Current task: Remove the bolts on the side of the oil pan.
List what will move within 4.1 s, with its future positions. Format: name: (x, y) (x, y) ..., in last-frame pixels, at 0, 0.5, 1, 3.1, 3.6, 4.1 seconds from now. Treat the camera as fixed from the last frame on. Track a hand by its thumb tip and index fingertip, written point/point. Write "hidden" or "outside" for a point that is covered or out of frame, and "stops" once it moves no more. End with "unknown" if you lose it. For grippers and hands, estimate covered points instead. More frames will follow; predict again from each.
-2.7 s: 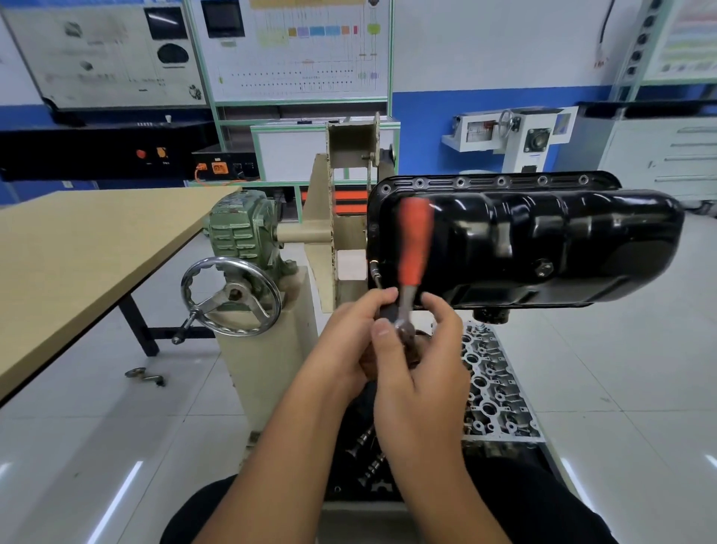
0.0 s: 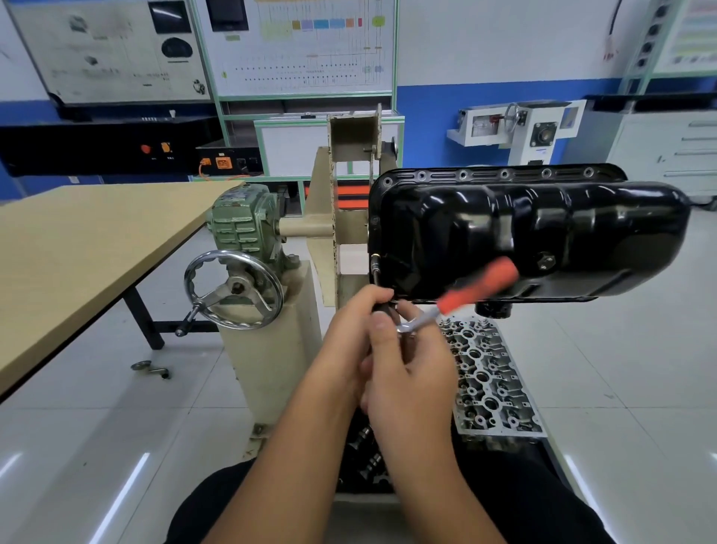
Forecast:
red-handled ratchet wrench with socket extension: (419, 321) (399, 308) (387, 306) (432, 348) (415, 321) (401, 316)
left hand: (400, 302)/(395, 321) (395, 296)/(390, 315) (395, 296)/(384, 321) (396, 293)/(393, 340) (393, 290)/(399, 318) (388, 297)/(393, 319)
right hand: (380, 305)/(377, 294) (363, 321)/(378, 293) (356, 332)/(371, 310) (409, 313)/(401, 320) (371, 312)/(387, 300) (367, 329)/(386, 313)

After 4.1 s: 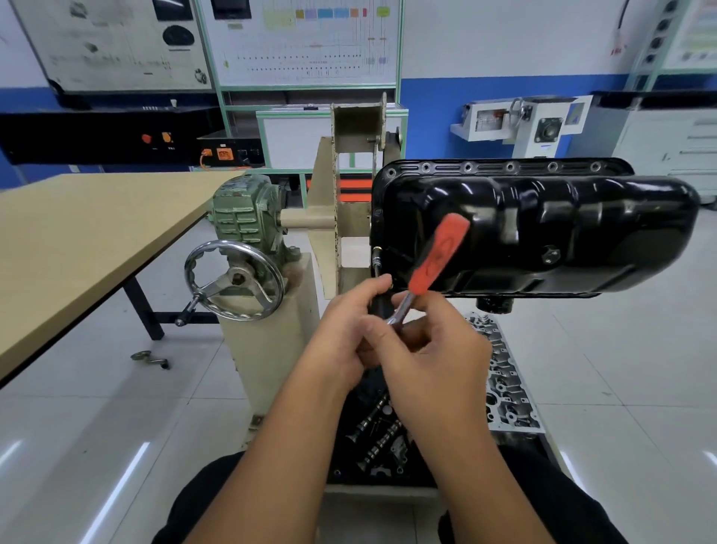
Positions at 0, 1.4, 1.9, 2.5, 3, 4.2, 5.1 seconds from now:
red-handled ratchet wrench with socket extension: (403, 307) (425, 329) (435, 347) (442, 353) (447, 354) (433, 359) (428, 382)
small metal bolt: hidden hidden (377, 249) (376, 247) (377, 242) (353, 310) hidden
left hand: (390, 289)/(395, 311) (399, 277)/(397, 306) (355, 250)/(360, 242) (374, 244)/(382, 247) (374, 237)/(378, 258) (351, 281)/(366, 290) (389, 297)/(407, 311)
right hand: (368, 320)/(388, 304) (393, 313)/(397, 313) (420, 316)/(404, 311) (424, 321)/(411, 308) (423, 326)/(418, 317) (403, 338)/(400, 318) (395, 355)/(394, 337)

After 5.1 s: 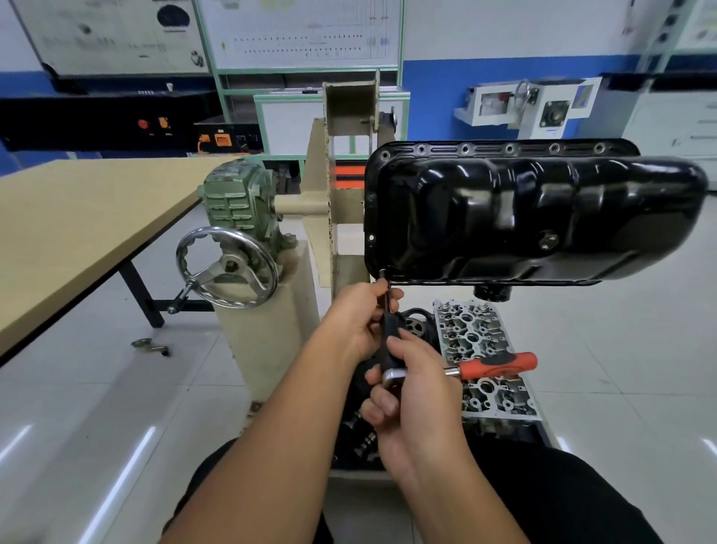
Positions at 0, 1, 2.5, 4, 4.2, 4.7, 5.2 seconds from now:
red-handled ratchet wrench with socket extension: (420, 371) (437, 340) (389, 304) (434, 322) (422, 310) (440, 310) (448, 305)
left hand: (383, 285)/(400, 299) (380, 282)/(399, 295) (406, 303)/(392, 312) (392, 295)/(387, 322) (409, 307)/(401, 322) (391, 296)/(391, 319) (387, 287)/(397, 305)
right hand: (386, 343)/(385, 325) (388, 341)/(391, 320) (381, 326)/(382, 321) (392, 296)/(393, 307) (390, 340)/(397, 335) (380, 300)/(399, 304) (399, 280)/(403, 287)

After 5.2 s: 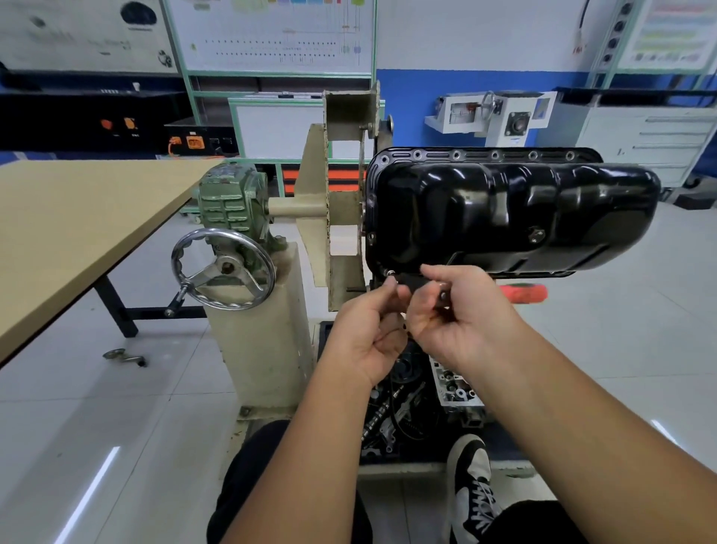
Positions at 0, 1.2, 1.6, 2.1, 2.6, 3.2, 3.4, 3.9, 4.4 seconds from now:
red-handled ratchet wrench with socket extension: (454, 294) (452, 305) (382, 294) (403, 286) (450, 301) (442, 299) (397, 330) (401, 349) (408, 348)
left hand: (394, 281)/(406, 297) (403, 278)/(410, 308) (408, 296)/(409, 300) (414, 284)/(412, 296) (403, 282)/(406, 304) (406, 288)/(410, 303) (414, 287)/(408, 303) (418, 288)/(418, 304) (421, 302)/(421, 309)
right hand: (410, 273)/(414, 279) (410, 290)/(404, 296) (396, 303)/(391, 298) (413, 307)/(408, 298) (400, 293)/(410, 293) (406, 295)/(414, 296) (406, 321)/(410, 299) (414, 332)/(410, 294) (423, 337)/(413, 320)

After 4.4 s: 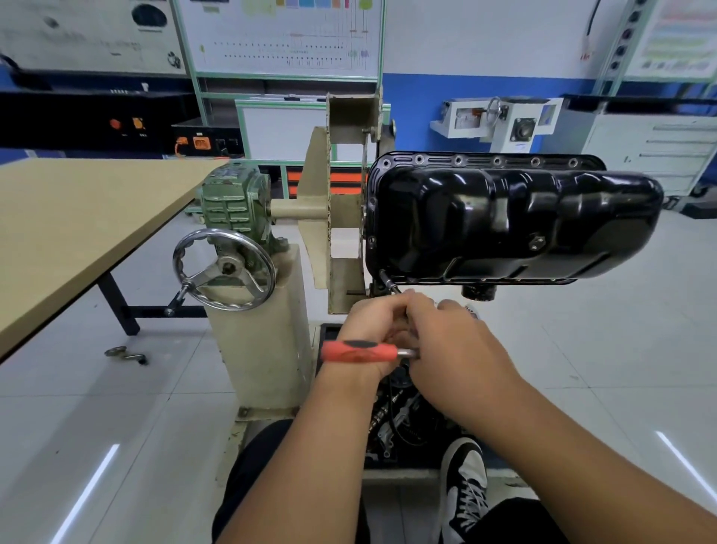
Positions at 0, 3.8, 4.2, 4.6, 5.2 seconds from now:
red-handled ratchet wrench with socket extension: (406, 352) (380, 287) (429, 305) (472, 308) (495, 321)
right hand: (420, 342)/(411, 324) (372, 292)/(382, 246) (415, 300)/(433, 264) (460, 307)/(468, 269) (496, 313)/(499, 278)

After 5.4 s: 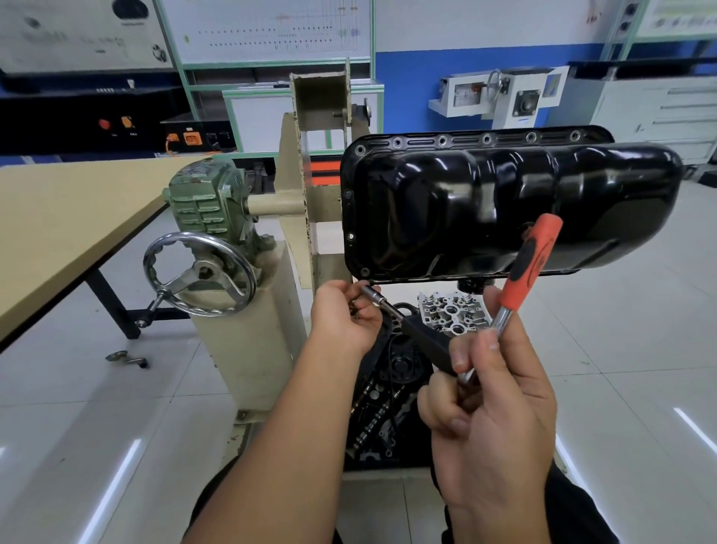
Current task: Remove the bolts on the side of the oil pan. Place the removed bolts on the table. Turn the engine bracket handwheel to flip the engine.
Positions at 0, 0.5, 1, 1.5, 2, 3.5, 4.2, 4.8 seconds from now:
red-handled ratchet wrench with socket extension: (484, 339) (388, 352) (169, 388) (7, 399) (17, 376) (301, 319) (325, 326) (327, 322)
small metal bolt: (355, 294) (215, 310) (41, 329) outside hidden hidden hidden hidden
engine with black oil pan: (509, 207) (509, 207) (509, 207) (509, 207) (509, 207) (509, 207) (454, 202) (456, 197)
left hand: (352, 288)/(365, 286) (285, 266)/(315, 287) outside outside outside (148, 299)/(156, 319) (150, 313)/(163, 325) (135, 307)/(145, 304)
right hand: (485, 332)/(480, 287) (367, 344)/(364, 328) (105, 378)/(79, 359) outside outside (272, 322)/(263, 312) (295, 325)/(289, 313) (295, 323)/(289, 311)

